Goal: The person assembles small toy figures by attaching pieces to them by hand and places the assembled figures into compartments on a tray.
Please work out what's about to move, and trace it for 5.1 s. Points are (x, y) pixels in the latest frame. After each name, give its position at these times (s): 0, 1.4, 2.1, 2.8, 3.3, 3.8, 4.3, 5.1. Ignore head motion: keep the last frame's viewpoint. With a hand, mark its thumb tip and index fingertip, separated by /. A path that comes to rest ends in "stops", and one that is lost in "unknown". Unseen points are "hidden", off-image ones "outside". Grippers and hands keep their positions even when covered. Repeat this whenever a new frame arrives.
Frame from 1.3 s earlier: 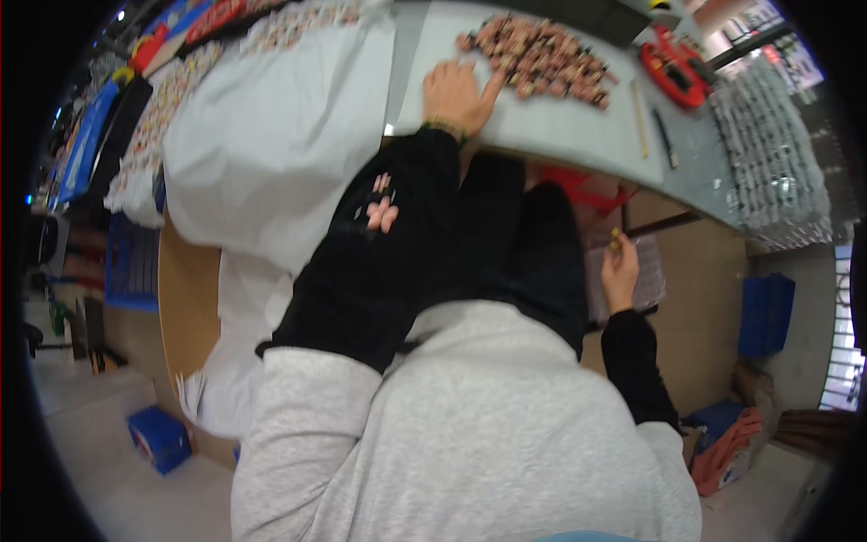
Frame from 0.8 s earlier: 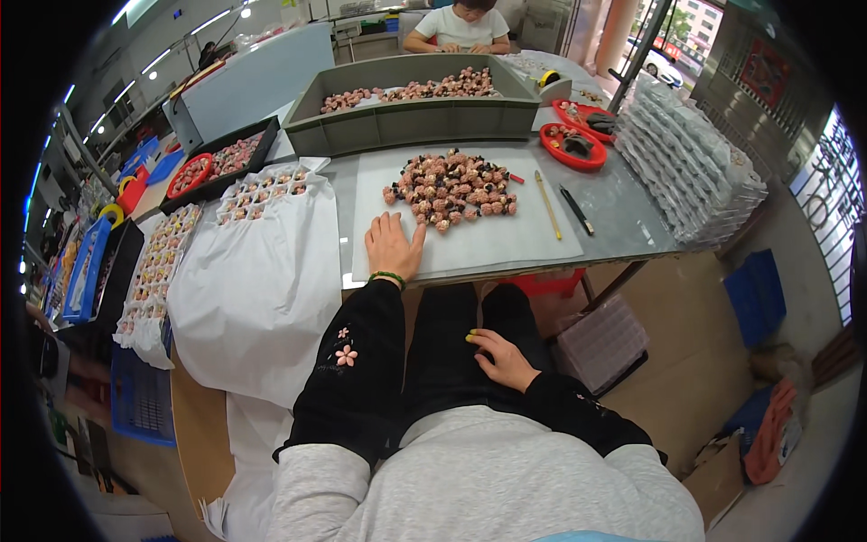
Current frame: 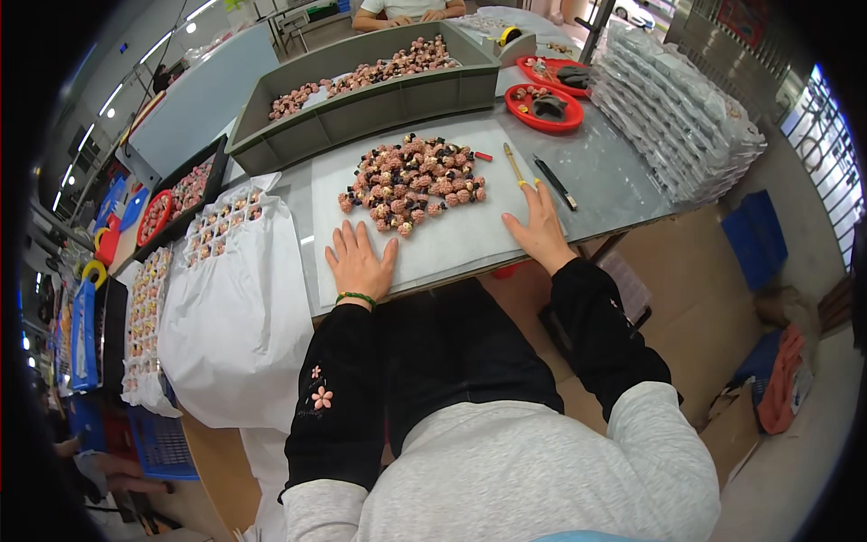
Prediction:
left hand: (392, 245)/(358, 224) (300, 77)/(292, 51) (299, 208)/(292, 201) (317, 284)/(313, 279) (215, 253)/(212, 253) (190, 206)/(185, 205) (186, 207)/(185, 210) (193, 206)/(196, 211)
right hand: (512, 216)/(529, 185) (308, 389)/(296, 389) (287, 246)/(285, 223) (322, 409)/(257, 329) (317, 409)/(261, 349) (300, 361)/(273, 315) (298, 371)/(268, 300) (304, 387)/(275, 324)

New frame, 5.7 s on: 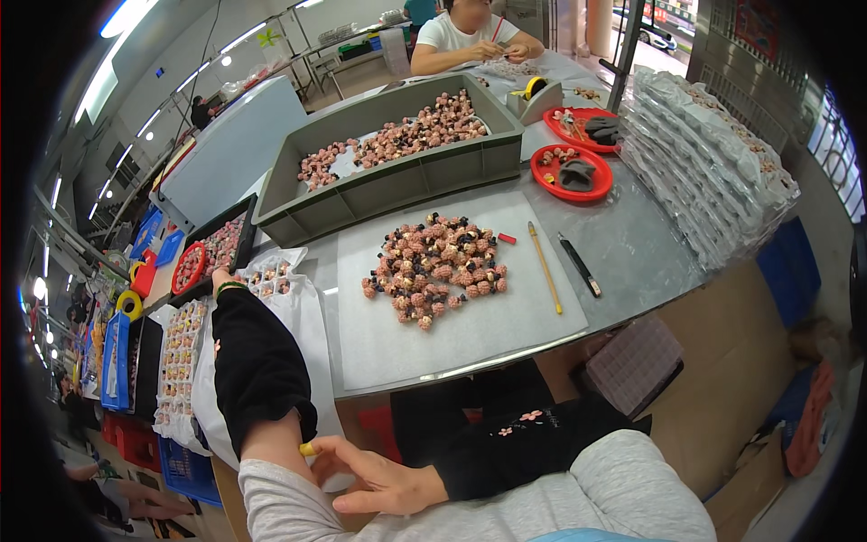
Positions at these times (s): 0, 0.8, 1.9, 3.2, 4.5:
left hand: (223, 267)/(225, 271) (228, 269)/(231, 272) (240, 266)/(235, 257) (280, 258)/(278, 253) (318, 245)/(323, 238)
right hand: (334, 503)/(304, 449) (338, 507)/(307, 434) (340, 520)/(298, 448) (278, 487)/(277, 470) (306, 540)/(309, 519)

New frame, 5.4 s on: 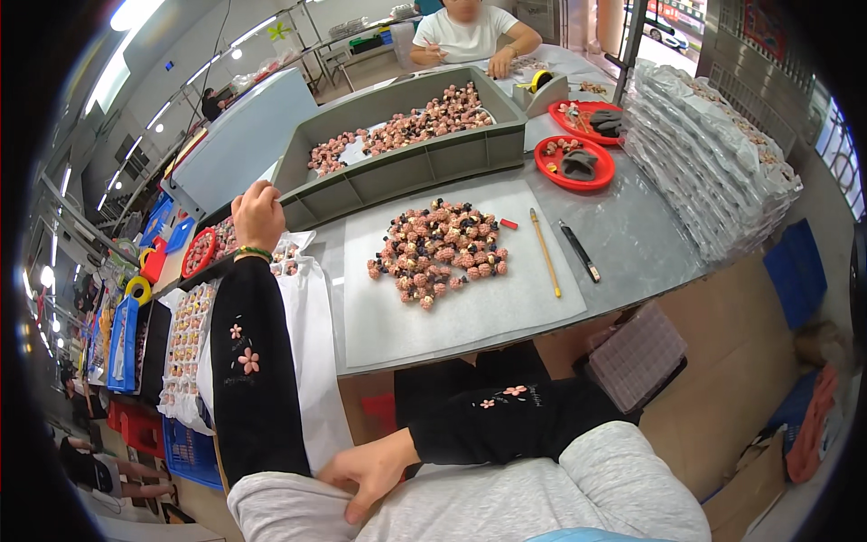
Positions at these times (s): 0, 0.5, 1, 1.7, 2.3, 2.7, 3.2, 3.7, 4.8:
small pink-haired toy figure: hidden hidden hidden (477, 221) (478, 220) (474, 222) (404, 254) (410, 247) (409, 247)
left hand: (274, 200)/(275, 197) (358, 287)/(375, 305) (358, 247)/(371, 246) (367, 268)/(358, 250) (371, 266)/(366, 252) (375, 261)/(370, 250) (400, 252)/(403, 242) stops
right hand: (354, 523)/(323, 507) (449, 313)/(447, 305) (462, 224)/(470, 199) (473, 226)/(481, 205) (474, 225)/(481, 206) (472, 228)/(477, 212) (405, 256)/(403, 244) (416, 254)/(417, 244) (416, 256)/(417, 241)

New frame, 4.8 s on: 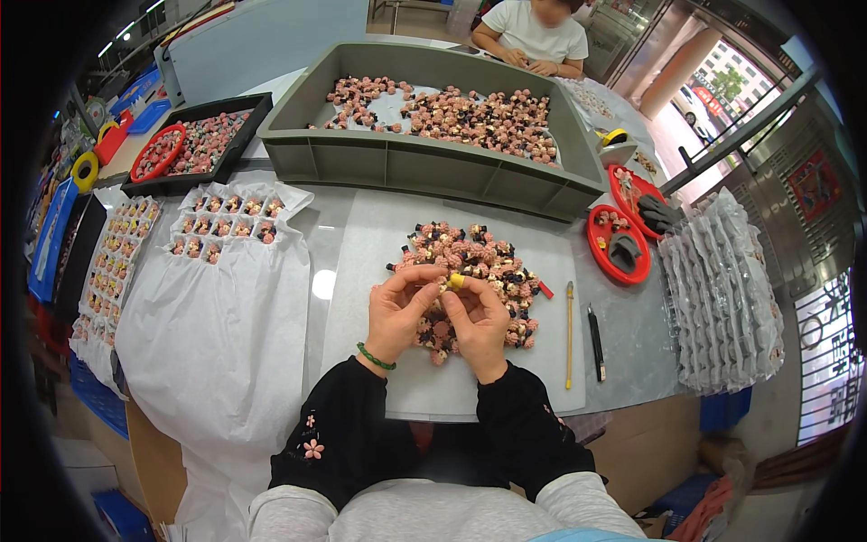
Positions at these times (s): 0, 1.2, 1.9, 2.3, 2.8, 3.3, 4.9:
left hand: (436, 289)/(439, 270) (423, 280)/(429, 270) (434, 279)/(440, 260) (433, 278)/(445, 259) (359, 252)/(361, 237) (409, 275)/(401, 248) (424, 284)/(433, 259)
right hand: (447, 297)/(455, 279) (444, 302)/(453, 282) (444, 298)/(462, 276) (445, 295)/(463, 272) (458, 294)/(471, 273) (451, 296)/(457, 278) (458, 293)/(472, 263)

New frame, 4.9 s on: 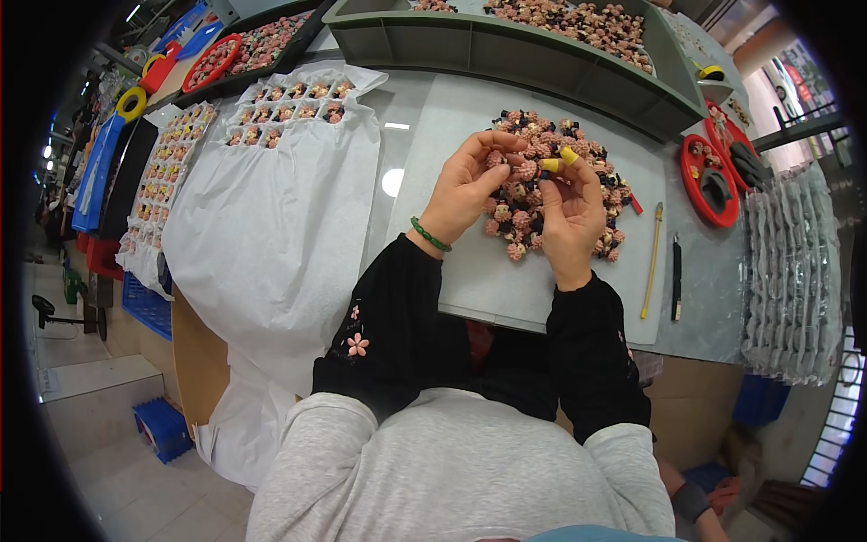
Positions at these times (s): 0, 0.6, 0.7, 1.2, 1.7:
thin brush with a yellow wooden handle: (653, 260) (653, 260) (657, 234) (639, 246) (586, 250)
right hand: (546, 182)/(565, 153) (660, 225)/(671, 207) (657, 240)/(667, 221) (595, 196)/(591, 173) (554, 200)/(555, 190)

